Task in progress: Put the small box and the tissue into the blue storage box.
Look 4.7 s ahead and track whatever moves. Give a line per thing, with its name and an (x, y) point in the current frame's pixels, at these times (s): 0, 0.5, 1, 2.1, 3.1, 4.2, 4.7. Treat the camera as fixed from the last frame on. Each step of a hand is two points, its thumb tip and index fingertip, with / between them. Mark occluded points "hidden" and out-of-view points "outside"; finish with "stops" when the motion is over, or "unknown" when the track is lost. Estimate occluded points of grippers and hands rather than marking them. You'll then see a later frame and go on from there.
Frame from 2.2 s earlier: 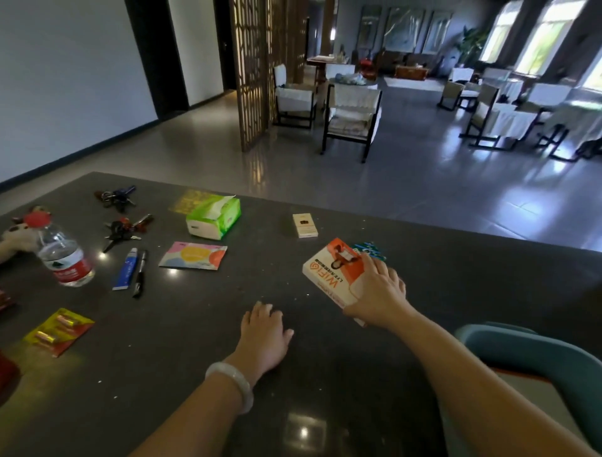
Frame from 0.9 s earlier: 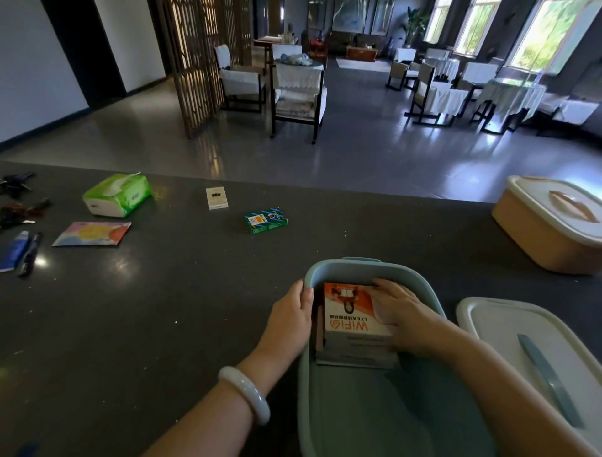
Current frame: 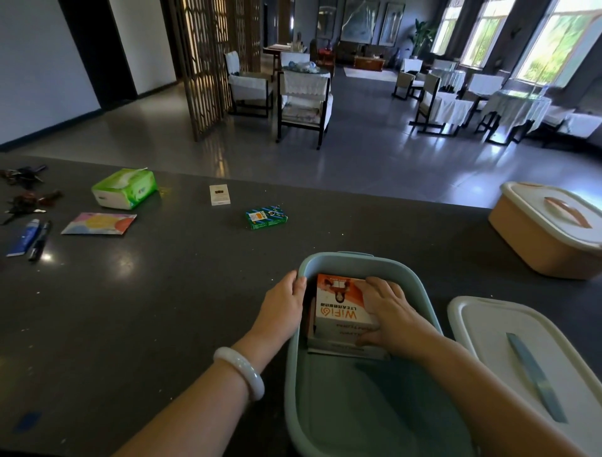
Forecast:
left hand: (302, 273)/(296, 264) (302, 274)/(297, 271) (302, 272)/(297, 266) (303, 274)/(299, 268) (304, 275)/(296, 267) (247, 271)/(247, 270) (194, 240)/(192, 234)
right hand: (352, 339)/(353, 274) (319, 377)/(302, 325) (324, 395)/(305, 327) (346, 390)/(317, 340) (369, 368)/(342, 344) (297, 261)/(288, 248) (244, 231)/(252, 214)

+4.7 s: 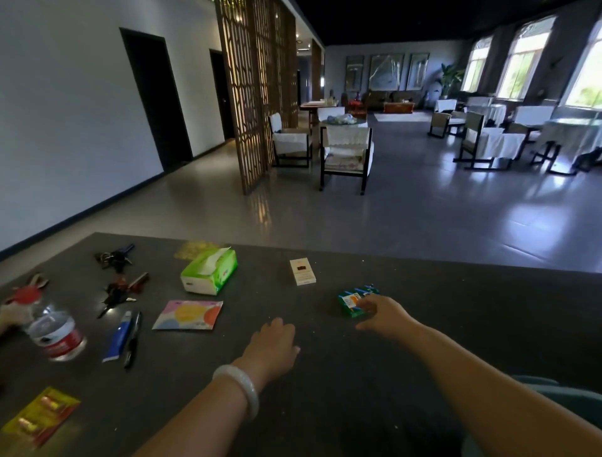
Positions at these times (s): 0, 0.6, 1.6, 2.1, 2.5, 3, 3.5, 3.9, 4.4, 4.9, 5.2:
small cream cigarette pack: (302, 271) (300, 266) (304, 299) (343, 309) (466, 361) (549, 443) (547, 455) outside outside outside outside
green and blue striped card box: (357, 300) (355, 303) (352, 328) (399, 327) (564, 386) outside outside outside outside outside outside
left hand: (299, 346)/(292, 334) (315, 289)/(311, 268) (304, 318)/(299, 286) (347, 337)/(330, 292) (491, 408)/(451, 330) outside/(526, 403) outside/(537, 445) outside/(524, 447) outside/(518, 436) outside/(523, 448) outside
right hand: (355, 331)/(357, 306) (359, 316)/(353, 281) (360, 349)/(361, 308) (410, 353)/(408, 299) (581, 421)/(565, 344) outside outside outside/(601, 430) outside outside outside

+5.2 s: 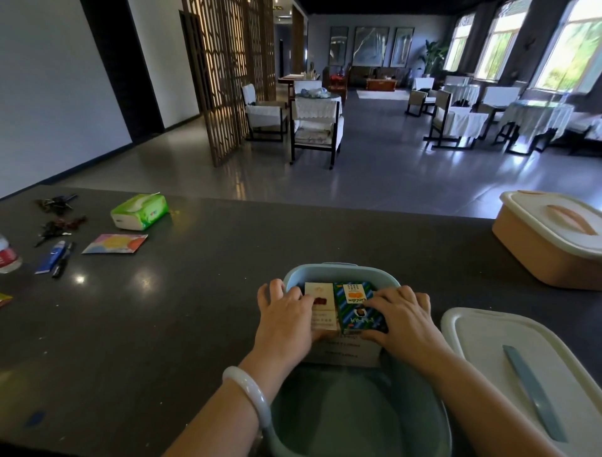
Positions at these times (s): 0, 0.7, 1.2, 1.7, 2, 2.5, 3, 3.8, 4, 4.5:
green tissue pack: (139, 210) (139, 210) (139, 210) (139, 210) (139, 210) (139, 210) (139, 210) (139, 210) (139, 210) (162, 221)
flat colorful wipes packet: (116, 243) (116, 243) (116, 243) (116, 243) (116, 243) (116, 243) (116, 243) (120, 242) (125, 247) (128, 252)
left hand: (331, 322)/(317, 298) (324, 319)/(321, 304) (324, 318)/(322, 303) (331, 317)/(322, 297) (314, 299)/(308, 285) (172, 305)/(172, 280) (75, 295)/(72, 278) (115, 247)/(109, 223) (118, 254)/(115, 223) (118, 258)/(123, 232)
right hand: (357, 329)/(358, 295) (358, 321)/(362, 287) (358, 322)/(364, 288) (357, 322)/(360, 291) (344, 300)/(340, 275) (226, 289)/(214, 263) (139, 277)/(136, 255) (145, 213)/(122, 187) (146, 203)/(112, 190) (154, 234)/(159, 208)

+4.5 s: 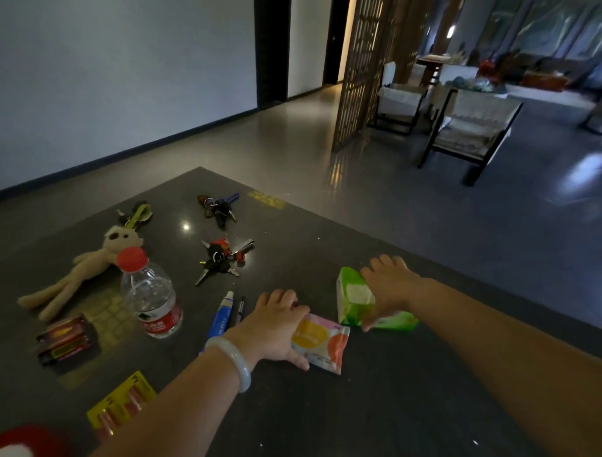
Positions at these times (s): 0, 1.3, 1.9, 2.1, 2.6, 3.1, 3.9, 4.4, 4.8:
flat colorful wipes packet: (314, 340) outside hidden hidden outside outside hidden hidden hidden
left hand: (308, 361)/(311, 303) outside unknown

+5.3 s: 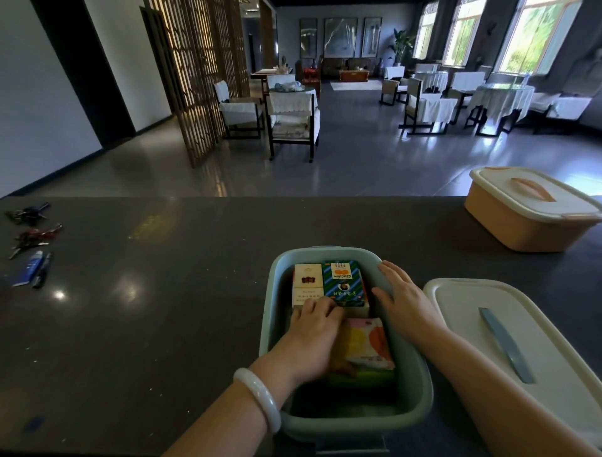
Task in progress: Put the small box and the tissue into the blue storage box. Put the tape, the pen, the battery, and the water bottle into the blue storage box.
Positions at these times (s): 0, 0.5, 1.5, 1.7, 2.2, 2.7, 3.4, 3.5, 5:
flat colorful wipes packet: (356, 344) (356, 343) (359, 345) (340, 326) stops
red tape roll with white center: hidden hidden hidden hidden outside outside outside outside (208, 228)
left hand: (354, 367)/(352, 311) (338, 371)/(346, 329) (345, 375)/(347, 330) (347, 337)/(342, 304) (232, 294)/(232, 271) (57, 330)/(47, 309) outside outside (214, 274)/(205, 248)
right hand: (374, 286)/(378, 259) (374, 286)/(378, 259) (371, 290)/(376, 260) (366, 291)/(372, 265) (279, 274)/(276, 256) (138, 288)/(120, 279) outside outside (221, 232)/(231, 226)

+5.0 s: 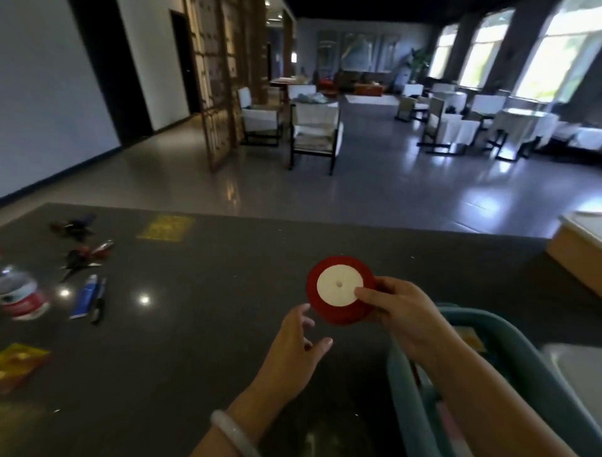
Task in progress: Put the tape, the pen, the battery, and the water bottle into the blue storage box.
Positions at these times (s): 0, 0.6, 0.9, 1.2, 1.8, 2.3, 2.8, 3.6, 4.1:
red tape roll with white center: (340, 288) (466, 410) (470, 435) (457, 433) (442, 440) (445, 443) (447, 437) hidden hidden
left hand: (332, 338)/(313, 302) (405, 354)/(385, 348) (404, 353)/(405, 366) (407, 354)/(409, 369) (409, 356)/(415, 370) (409, 356)/(415, 369) (365, 353)/(365, 373) (70, 379)/(54, 356) (86, 365)/(69, 340)
right hand: (354, 294)/(356, 283) (468, 406)/(470, 379) (457, 425)/(466, 392) (433, 445)/(446, 412) (439, 452)/(430, 413) (439, 450)/(432, 414) (395, 352)/(392, 332) (80, 344)/(80, 343) (76, 301)/(122, 279)

